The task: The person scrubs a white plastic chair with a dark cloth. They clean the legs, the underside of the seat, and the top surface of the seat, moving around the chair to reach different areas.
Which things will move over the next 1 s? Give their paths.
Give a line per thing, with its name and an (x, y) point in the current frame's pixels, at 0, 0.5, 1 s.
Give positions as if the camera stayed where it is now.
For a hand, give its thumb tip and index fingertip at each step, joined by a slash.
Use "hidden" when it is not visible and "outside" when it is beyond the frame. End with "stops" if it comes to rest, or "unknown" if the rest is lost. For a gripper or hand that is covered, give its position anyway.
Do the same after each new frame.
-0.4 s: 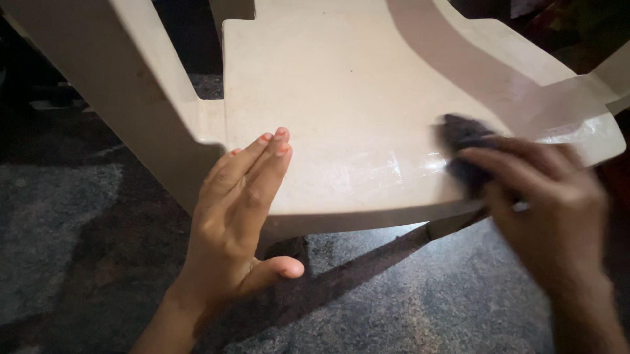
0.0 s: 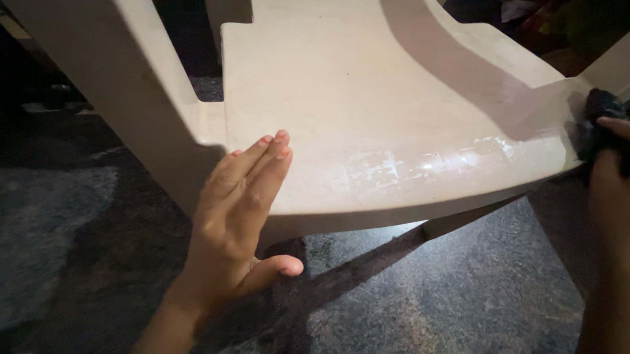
left hand: (303, 267)/(285, 155) (321, 241)/(302, 173) (254, 209)/(227, 147)

